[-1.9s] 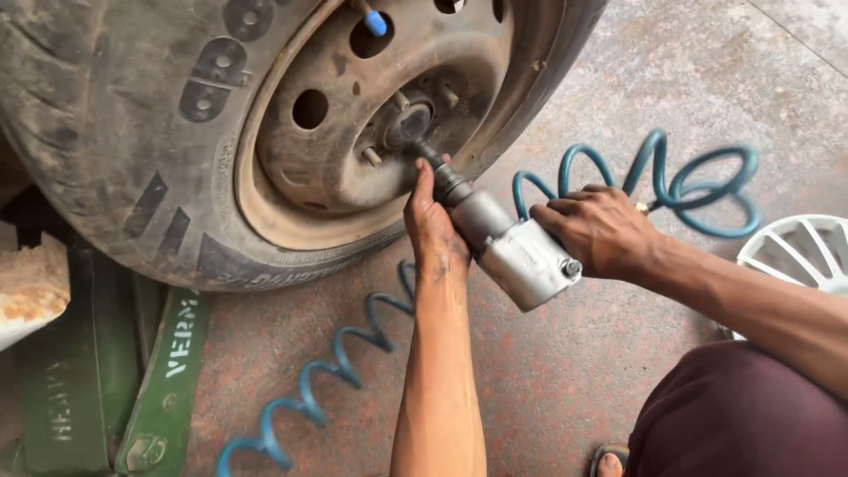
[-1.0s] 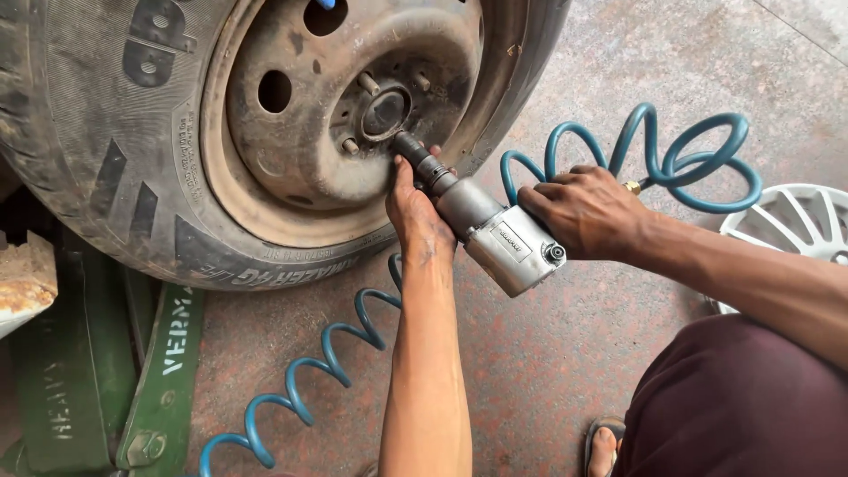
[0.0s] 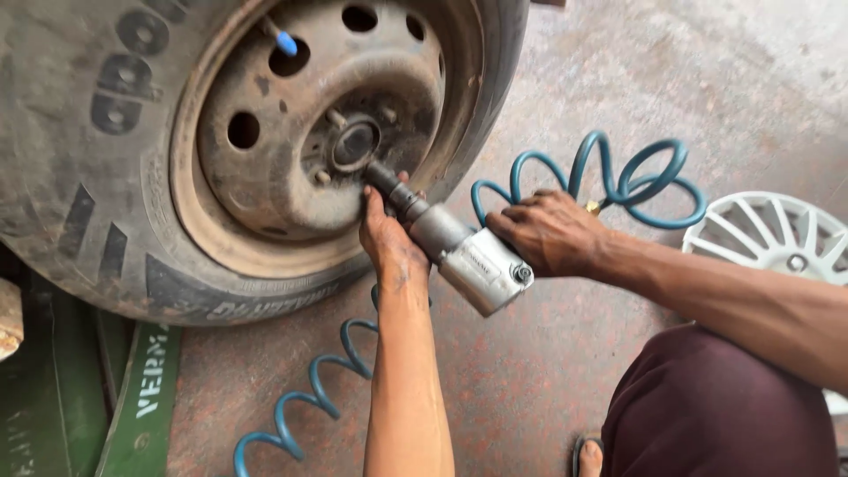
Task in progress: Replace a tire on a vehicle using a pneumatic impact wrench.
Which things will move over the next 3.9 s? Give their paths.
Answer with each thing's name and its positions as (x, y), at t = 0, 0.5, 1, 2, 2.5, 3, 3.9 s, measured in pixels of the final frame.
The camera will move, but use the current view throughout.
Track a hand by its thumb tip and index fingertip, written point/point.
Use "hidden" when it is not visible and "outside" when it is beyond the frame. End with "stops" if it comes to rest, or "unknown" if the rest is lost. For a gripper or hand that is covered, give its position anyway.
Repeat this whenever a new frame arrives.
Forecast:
silver pneumatic impact wrench: (474, 264) (476, 265) (477, 267) (535, 475) outside outside (389, 439)
blue coiled air hose: (533, 172) (534, 174) (534, 179) (411, 447) outside outside (336, 409)
handful of metal lug nuts: hidden hidden hidden (356, 342) outside outside hidden
left hand: (366, 184)/(384, 173) (365, 179)/(386, 167) (368, 183)/(386, 169) (338, 327)/(353, 324) outside outside (279, 370)/(306, 342)
right hand: (501, 238)/(501, 227) (504, 243)/(500, 226) (508, 243)/(502, 228) (593, 432)/(526, 364) (408, 445)/(346, 449) outside/(308, 462) (458, 468)/(423, 433)

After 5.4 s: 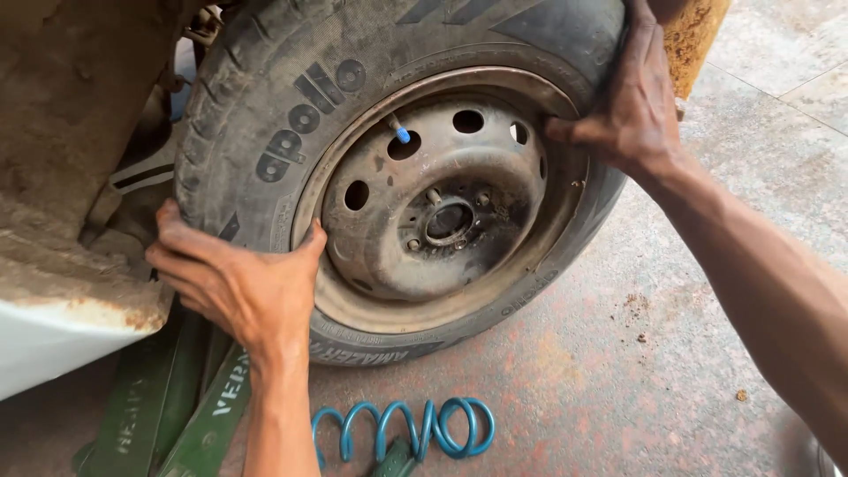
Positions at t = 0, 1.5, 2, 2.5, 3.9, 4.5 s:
worn dusty wheel with blue valve cap: (424, 192) (436, 207) (440, 203) (423, 194) (694, 287) outside
left hand: (315, 226)/(161, 202) (341, 210)/(187, 180) (376, 242)/(206, 249) (306, 236)/(168, 214) (654, 408)/(644, 279) (716, 267)/(691, 107)
right hand: (548, 133)/outside (570, 149)/(609, 60) unknown

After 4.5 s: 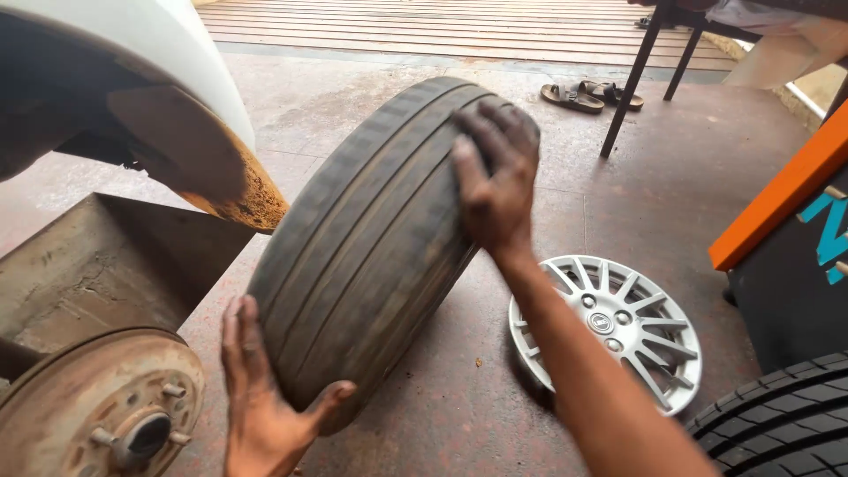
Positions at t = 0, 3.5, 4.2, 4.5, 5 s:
worn dusty wheel with blue valve cap: (384, 252) (399, 189) stops
new black wheel with yellow valve cap: (782, 431) (782, 431) outside outside outside
right hand: (459, 147)/(457, 120) (554, 328)/(539, 306) unknown

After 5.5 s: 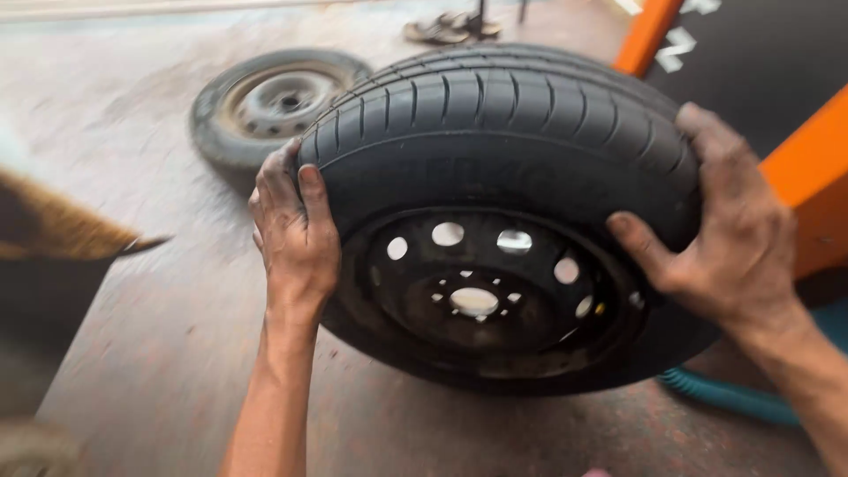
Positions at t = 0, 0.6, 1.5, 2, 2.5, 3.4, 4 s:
new black wheel with yellow valve cap: (490, 245) (266, 278) (53, 454) outside outside outside outside
left hand: (309, 168)/(292, 144) (255, 313)/(177, 241) outside outside outside outside outside
right hand: (607, 222)/(689, 117) (429, 238)/(417, 188) (289, 262)/(275, 244) (30, 319)/(54, 289) unknown

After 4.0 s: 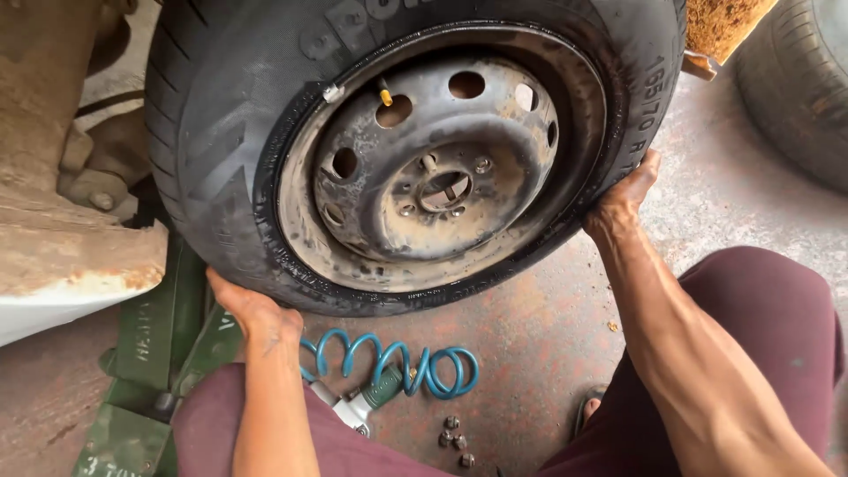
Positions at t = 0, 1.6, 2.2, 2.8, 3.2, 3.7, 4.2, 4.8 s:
new black wheel with yellow valve cap: (427, 152) (443, 140) (473, 135) (406, 191) (378, 205) (378, 205) (412, 157) (414, 182)
metal lug nut: hidden hidden hidden hidden hidden (528, 386) (464, 231) (449, 235)
right hand: (649, 146)/(608, 134) (607, 177)/(566, 178) (596, 199)/(566, 177) (578, 207)/(546, 218) (460, 472)/(463, 473) (526, 391)/(524, 373) (462, 240)/(475, 226) (460, 231)/(451, 248)

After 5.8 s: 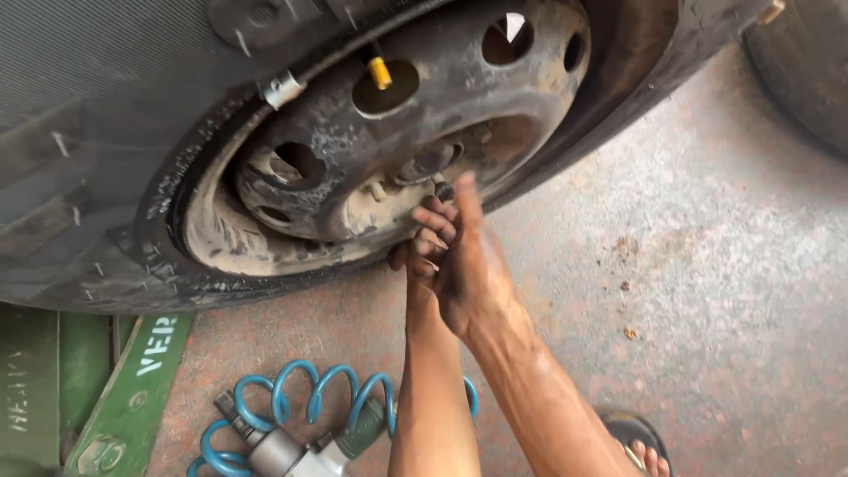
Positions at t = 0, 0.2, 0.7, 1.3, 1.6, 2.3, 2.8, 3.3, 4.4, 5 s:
new black wheel with yellow valve cap: (384, 133) (393, 137) (386, 134) (375, 140) (391, 129) (435, 91) (357, 73) stops
metal lug nut: (444, 191) (455, 191) (454, 189) (443, 196) (456, 189) (448, 171) (425, 152) stops
left hand: (435, 235)/(437, 226) (431, 258)/(425, 235) (424, 234)/(451, 216) (380, 262)/(394, 247) (345, 242)/(233, 294) outside (321, 229)/(214, 238) (386, 243)/(358, 298) (410, 202)/(406, 220) (415, 198)/(393, 235)
right hand: (472, 179)/(429, 205) (478, 189)/(437, 211) (472, 185)/(443, 207) (459, 180)/(439, 211) (465, 181)/(449, 206) (450, 161)/(435, 188) (417, 319)/(425, 338) (466, 448)/(446, 419) (468, 117)/(487, 90) (488, 81)/(470, 131)

